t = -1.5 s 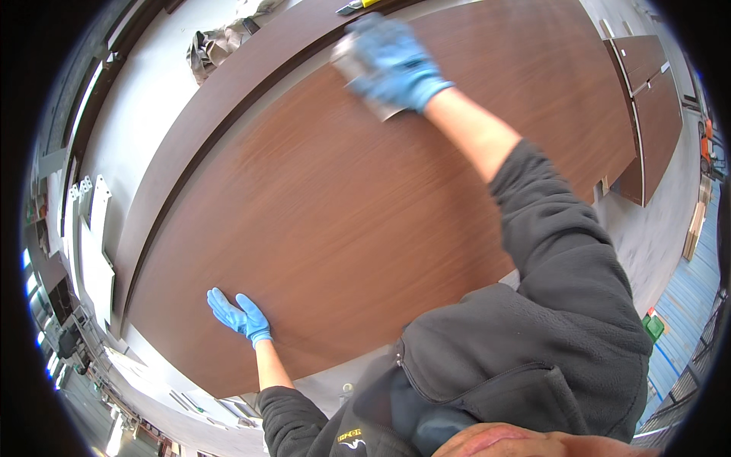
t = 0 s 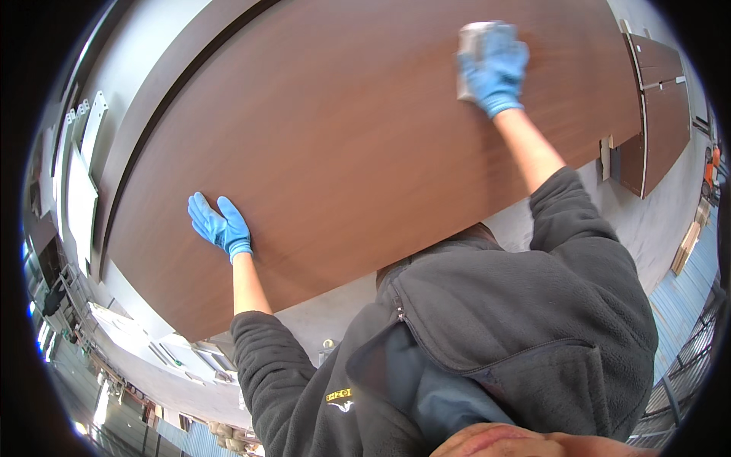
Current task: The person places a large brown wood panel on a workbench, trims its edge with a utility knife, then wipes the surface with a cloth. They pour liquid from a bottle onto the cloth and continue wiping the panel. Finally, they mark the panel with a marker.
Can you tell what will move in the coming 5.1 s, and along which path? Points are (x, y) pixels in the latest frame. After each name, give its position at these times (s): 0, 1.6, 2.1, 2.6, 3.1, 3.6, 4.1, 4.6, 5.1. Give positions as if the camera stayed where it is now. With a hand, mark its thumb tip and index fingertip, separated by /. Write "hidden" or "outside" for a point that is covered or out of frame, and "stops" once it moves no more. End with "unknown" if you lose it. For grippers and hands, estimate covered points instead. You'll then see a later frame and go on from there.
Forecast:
whitish wiping cloth: (475, 57) (478, 127) (323, 260) (553, 165) (331, 246) (214, 326) (203, 333) (200, 328) (228, 316)
left hand: (222, 197)/(196, 193) (288, 309)/(286, 316) (303, 312)/(304, 311) (296, 287)/(300, 281) (321, 297)/(325, 294) (307, 329)/(313, 323) (325, 336)/(337, 330) (298, 324)/(306, 317) (309, 326)/(319, 320)
right hand: (459, 54)/(479, 33) (461, 122)/(490, 103) (346, 272)/(322, 262) (540, 154)/(546, 137) (343, 251)/(324, 242) (226, 328)/(213, 329) (210, 333)/(201, 335) (210, 331)/(200, 330) (238, 318)/(225, 319)

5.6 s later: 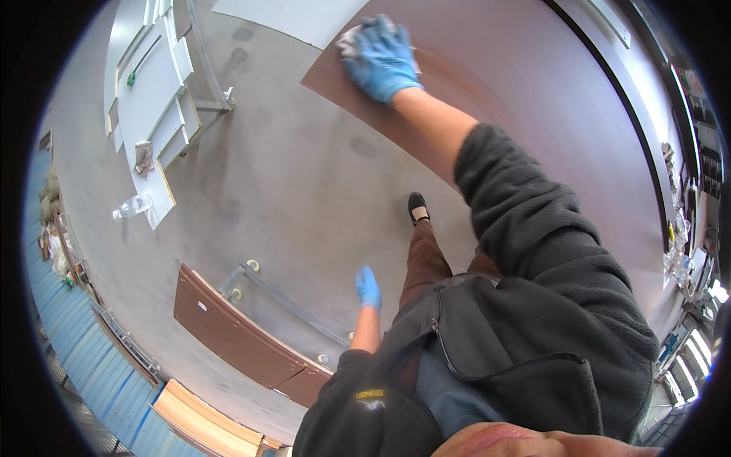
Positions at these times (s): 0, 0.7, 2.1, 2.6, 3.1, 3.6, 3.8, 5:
whitish wiping cloth: (360, 43) (517, 222) (630, 320) (615, 345) (642, 306) (628, 261) (623, 258) (669, 181)
left hand: (364, 264)/(362, 266) (399, 238)/(388, 236) (505, 257)/(501, 261) (564, 310)/(554, 314) (615, 263)/(620, 252) (618, 263)/(622, 251) (624, 270)/(623, 256) (608, 220)/(609, 205)
right hand: (350, 57)/(361, 38) (498, 239)/(503, 218) (623, 319)/(624, 317) (613, 341)/(615, 347) (636, 304)/(644, 305) (619, 265)/(630, 254) (613, 264)/(622, 252) (656, 194)/(665, 185)

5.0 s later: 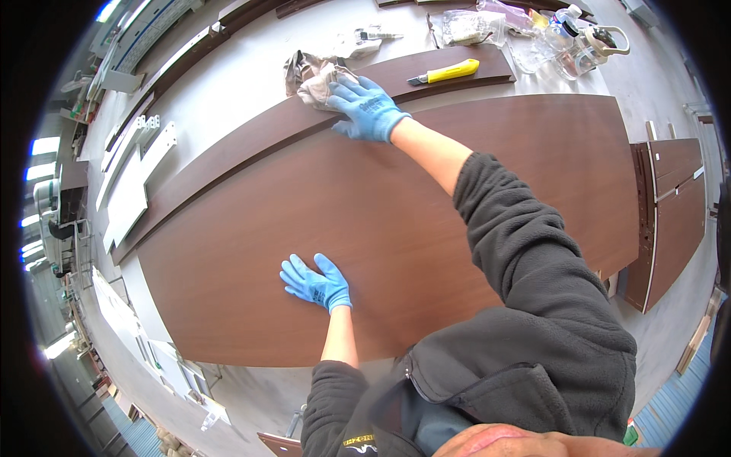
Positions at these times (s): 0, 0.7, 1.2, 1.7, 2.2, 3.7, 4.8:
dark brown marker pen: (380, 35) (380, 35) (380, 35) (360, 44) (336, 210) (211, 371) (195, 348)
left hand: (318, 255)/(292, 256) (315, 261)/(291, 260) (321, 261)/(293, 260) (325, 254)/(296, 256) (319, 257)/(306, 251) (213, 382)/(221, 380) (248, 371)/(254, 370)
right hand: (336, 125)/(329, 97) (392, 60)/(391, 58) (339, 65)/(350, 60) (359, 57)/(362, 49) (339, 213)/(340, 208) (209, 374)/(213, 372) (198, 352)/(191, 351)

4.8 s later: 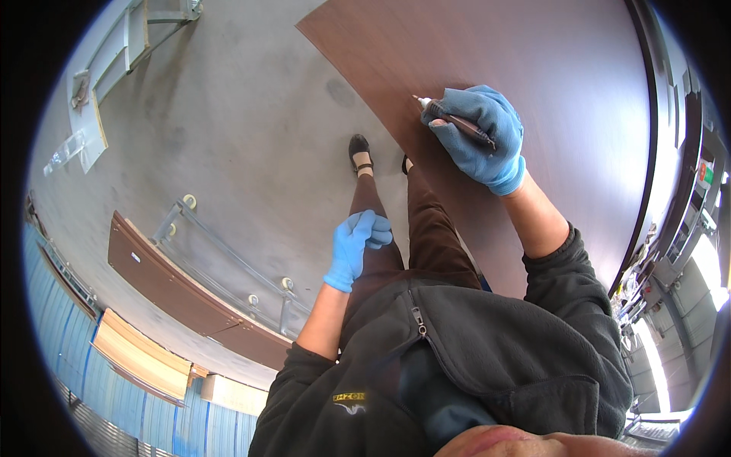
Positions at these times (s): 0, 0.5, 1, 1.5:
dark brown marker pen: (457, 122) (455, 125) (463, 130) (467, 135)
right hand: (429, 122)/(440, 106) (429, 121)/(436, 106) (435, 121)/(441, 111) (439, 124)/(446, 120)

